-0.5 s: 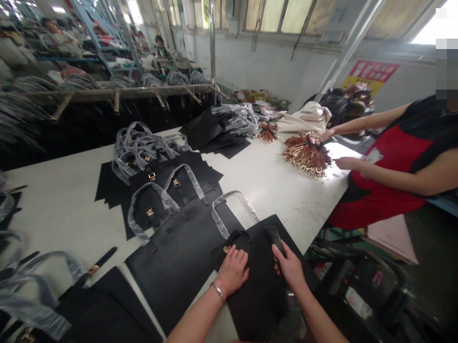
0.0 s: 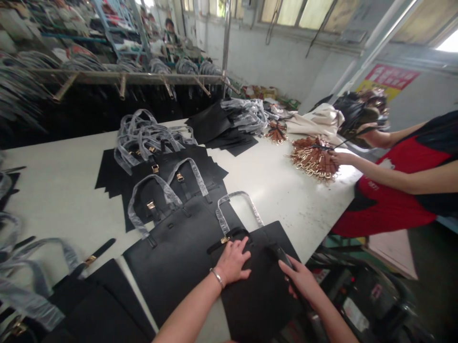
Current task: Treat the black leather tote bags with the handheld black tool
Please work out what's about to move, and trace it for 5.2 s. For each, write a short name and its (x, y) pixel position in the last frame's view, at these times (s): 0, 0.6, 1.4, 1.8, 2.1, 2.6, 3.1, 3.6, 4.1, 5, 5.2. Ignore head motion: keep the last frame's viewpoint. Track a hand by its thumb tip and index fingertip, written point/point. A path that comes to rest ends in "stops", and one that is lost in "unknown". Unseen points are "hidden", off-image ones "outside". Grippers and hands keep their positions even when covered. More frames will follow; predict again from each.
handheld black tool: (284, 259) (262, 253) (252, 269) (238, 270) (238, 271) (263, 251) (259, 252) (258, 250) (250, 261) (259, 258) (257, 265)
black leather tote panel: (260, 281) (256, 275) (260, 283) (259, 277) (261, 276) (254, 272) (255, 262) (249, 267) (257, 280) (263, 256) (263, 262)
left hand: (250, 273)/(248, 257) (247, 271)/(253, 262) (243, 294)/(251, 286) (246, 297)/(249, 298) (246, 297)/(249, 298) (235, 248)/(236, 236) (231, 215)/(232, 215) (220, 230)/(226, 229) (236, 255)/(236, 254) (236, 250)/(236, 256) (244, 257)/(238, 253)
right hand: (280, 258)/(279, 252) (259, 256)/(258, 248) (252, 276)/(250, 261) (240, 282)/(238, 264) (238, 279)/(237, 263) (259, 261)/(265, 246) (259, 262)/(264, 247) (258, 262)/(263, 245) (251, 278)/(247, 258) (257, 285)/(252, 261) (259, 290)/(256, 257)

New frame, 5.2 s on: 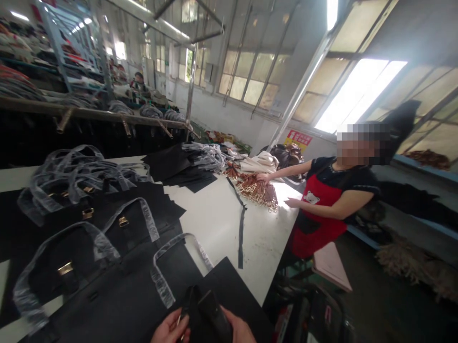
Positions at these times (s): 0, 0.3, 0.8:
black leather tote panel: (222, 310) (217, 338) (212, 339)
left hand: (200, 309)/(195, 306) (199, 317)/(199, 308) (201, 326)/(203, 318)
right hand: outside/(215, 304) outside/(213, 316) (209, 333)/(212, 303)

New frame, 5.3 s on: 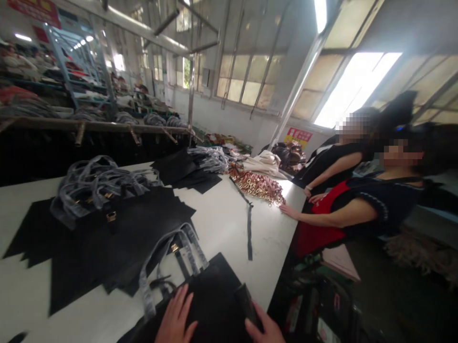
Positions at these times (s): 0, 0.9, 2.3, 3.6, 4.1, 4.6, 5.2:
handheld black tool: hidden (236, 262) (211, 290) (220, 262) (192, 320) (177, 329) (151, 341)
black leather tote panel: hidden (190, 339) outside outside outside outside outside

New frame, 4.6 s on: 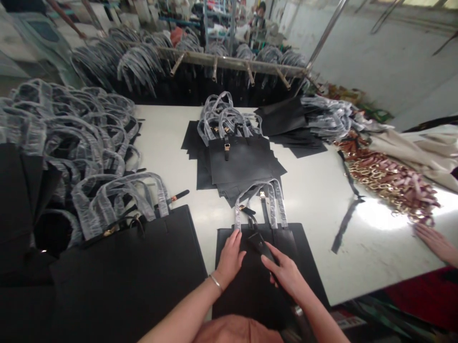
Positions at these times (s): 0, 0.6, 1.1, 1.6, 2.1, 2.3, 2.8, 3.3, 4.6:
handheld black tool: (263, 250) (245, 241) (235, 245) (227, 244) (239, 240) (237, 248) (229, 247) stops
left hand: (241, 251)/(242, 232) (238, 249)/(234, 222) (232, 271)/(240, 261) (234, 272)/(240, 263) (221, 253)/(229, 246) (217, 236)/(221, 234) (221, 236)/(219, 235) (220, 227)/(219, 228) (223, 231)/(220, 230)
right hand: (263, 255)/(263, 243) (243, 243)/(244, 235) (232, 249)/(236, 239) (222, 244)/(226, 237) (235, 243)/(241, 232) (236, 259)/(241, 245) (227, 256)/(230, 242) (228, 255)/(232, 242) (228, 251)/(231, 240)

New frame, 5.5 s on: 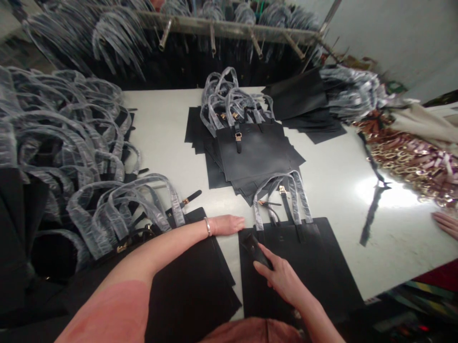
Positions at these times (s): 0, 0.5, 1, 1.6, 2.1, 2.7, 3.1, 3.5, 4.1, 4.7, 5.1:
handheld black tool: (257, 253) (256, 251) (255, 252) (246, 233) (326, 268) outside (371, 327) (395, 330) (386, 324) (357, 298) (398, 309)
black leather tote panel: (288, 272) (286, 272) (288, 272) (288, 273) (281, 274) (283, 274) (277, 266) (278, 270) (280, 277) (308, 329) (359, 310)
left hand: (240, 226)/(239, 229) (242, 235)/(239, 236) (244, 275)/(247, 273) (242, 277)/(250, 272) (246, 265)/(248, 265) (252, 242)/(248, 229) (245, 243)/(246, 236) (243, 243)/(241, 234) (245, 250)/(245, 240) (296, 261)/(283, 238) (360, 257)/(354, 256)
right hand: (258, 261)/(257, 243) (259, 261)/(257, 243) (253, 259)/(252, 243) (246, 239)/(248, 228) (330, 279)/(331, 263) outside (377, 327)/(363, 311) (399, 338)/(387, 316) outside/(386, 315) (363, 317)/(355, 288) (399, 321)/(395, 300)

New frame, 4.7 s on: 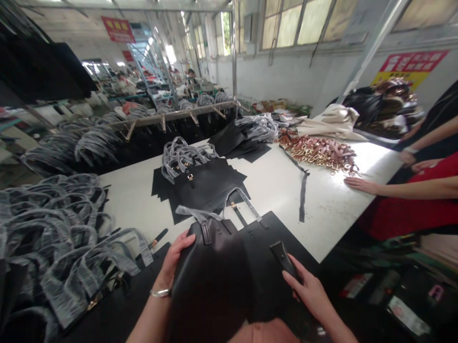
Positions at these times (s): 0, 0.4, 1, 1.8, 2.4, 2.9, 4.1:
handheld black tool: (285, 261) (312, 255) (293, 248) (273, 229) (266, 250) (288, 232) (272, 229)
black leather tote panel: (218, 281) (267, 261) (265, 276) (260, 271) (259, 272) (263, 270) (256, 258)
left hand: (198, 237)/(201, 230) (256, 225)/(262, 227) (266, 273)/(269, 260) (262, 258)/(261, 245) (257, 259)/(256, 240) (258, 267)/(265, 250) (240, 215)/(244, 212)
right hand: (285, 271)/(288, 255) (308, 262)/(315, 252) (292, 250)/(295, 242) (272, 233)/(274, 224) (268, 254)/(267, 245) (286, 230)/(287, 228) (273, 238)/(273, 227)

